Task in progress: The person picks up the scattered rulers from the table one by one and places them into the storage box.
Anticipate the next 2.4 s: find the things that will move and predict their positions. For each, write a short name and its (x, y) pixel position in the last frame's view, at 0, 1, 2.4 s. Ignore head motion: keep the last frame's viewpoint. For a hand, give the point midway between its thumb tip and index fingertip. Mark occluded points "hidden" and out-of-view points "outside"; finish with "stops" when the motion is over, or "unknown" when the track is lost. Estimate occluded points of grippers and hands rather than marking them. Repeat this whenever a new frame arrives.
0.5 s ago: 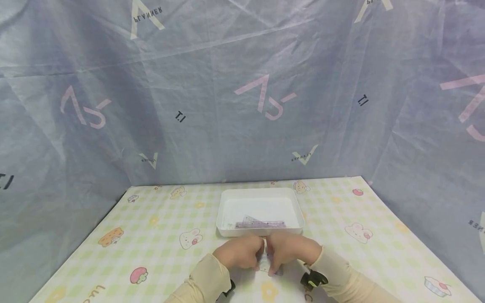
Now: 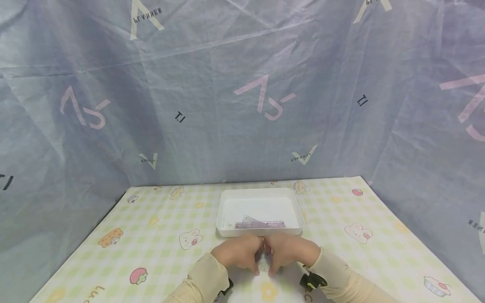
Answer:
clear purple plastic ruler: (264, 258) (260, 232) (260, 223)
left hand: (261, 266) (255, 238) (252, 225)
right hand: (269, 265) (268, 239) (267, 224)

